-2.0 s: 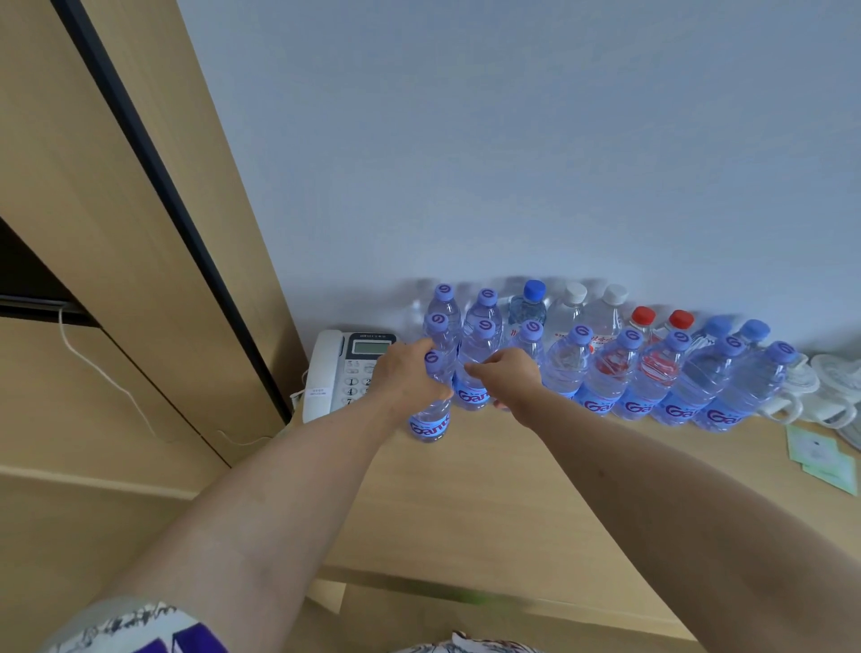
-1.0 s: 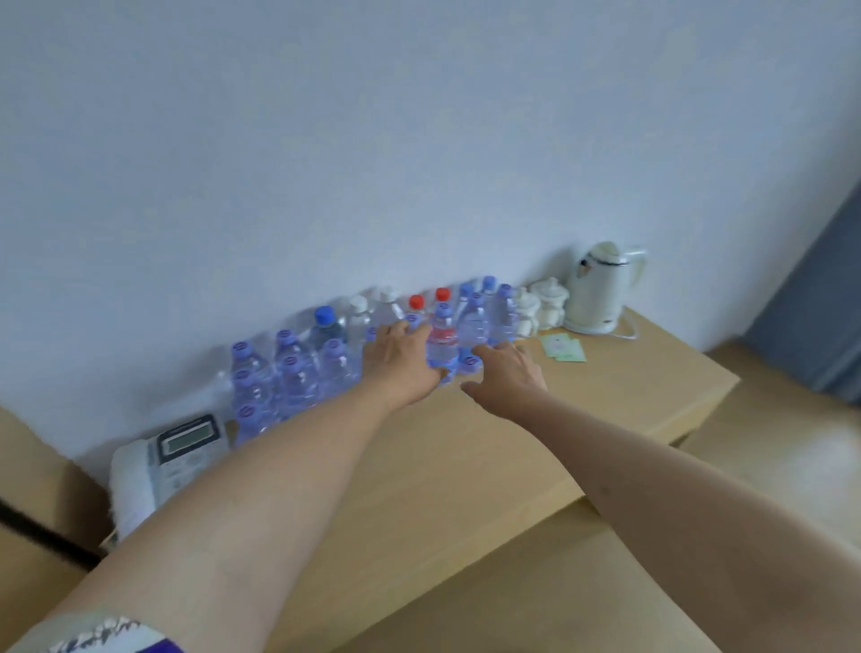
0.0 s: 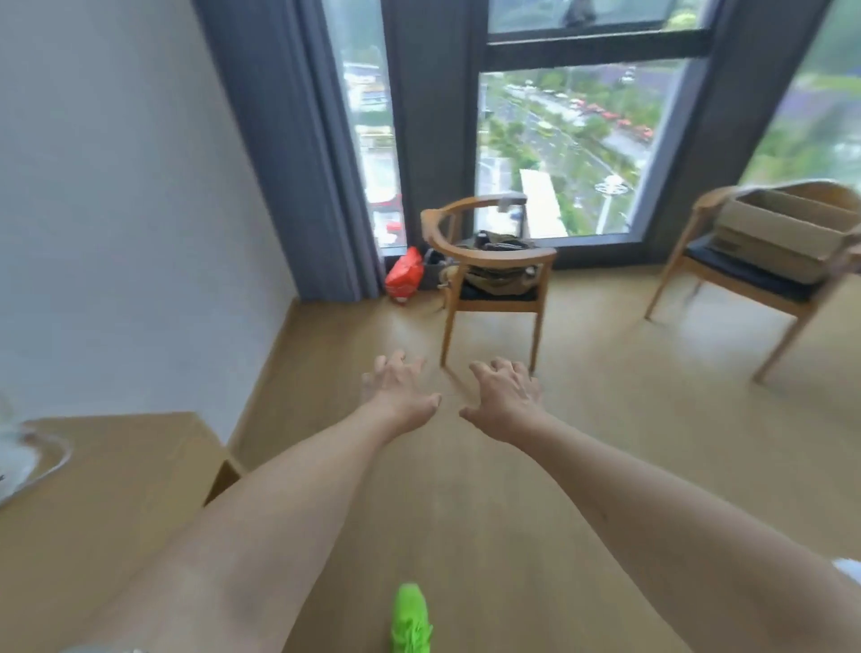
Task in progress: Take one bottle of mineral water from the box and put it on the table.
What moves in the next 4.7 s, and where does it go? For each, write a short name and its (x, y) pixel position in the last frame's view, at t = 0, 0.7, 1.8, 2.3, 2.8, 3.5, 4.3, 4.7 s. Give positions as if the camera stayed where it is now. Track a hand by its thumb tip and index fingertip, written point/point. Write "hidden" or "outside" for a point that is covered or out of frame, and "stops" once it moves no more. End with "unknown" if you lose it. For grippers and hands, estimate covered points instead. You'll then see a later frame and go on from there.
clear water bottle with blue label and cap: hidden hidden (779, 231) (779, 231) (779, 231) (776, 243) (772, 237) (771, 191)
left hand: (440, 391)/(423, 361) (679, 266)/(674, 243) (778, 186)/(778, 177) (770, 171)/(772, 163) (769, 197)/(767, 195) (753, 232)/(749, 236) (751, 226)/(743, 230) (754, 176)/(753, 178)
right hand: (457, 408)/(471, 368) (686, 280)/(712, 266) (781, 197)/(797, 192) (777, 177)/(795, 176) (780, 201)/(793, 208) (778, 234)/(773, 248) (772, 228)/(769, 240) (774, 184)/(767, 190)

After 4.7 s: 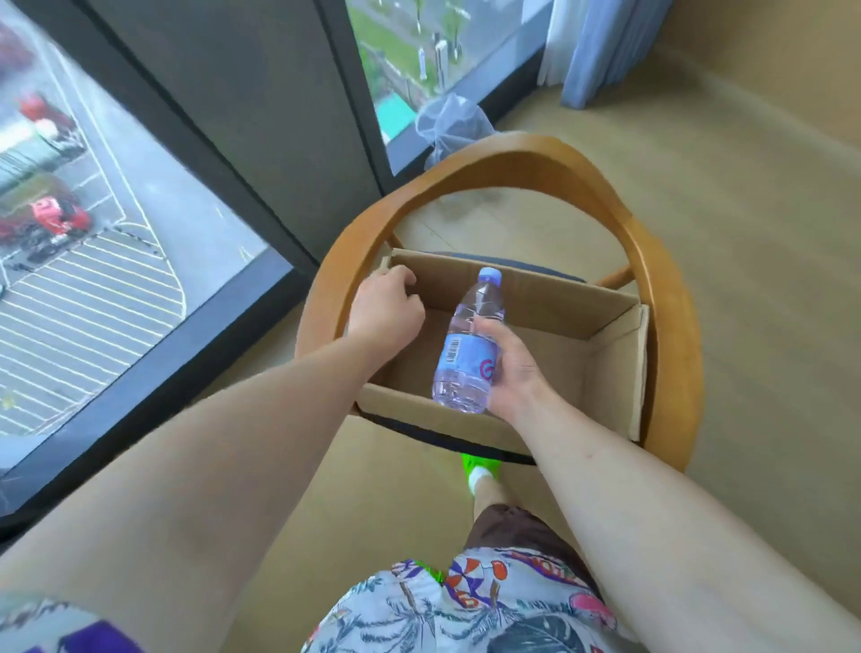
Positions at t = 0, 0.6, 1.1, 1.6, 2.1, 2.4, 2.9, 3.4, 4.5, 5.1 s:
clear water bottle with blue label and cap: (470, 345) outside outside hidden hidden hidden hidden hidden hidden hidden
left hand: (409, 295)/(411, 281) outside unknown
right hand: (465, 327)/(460, 326) outside unknown

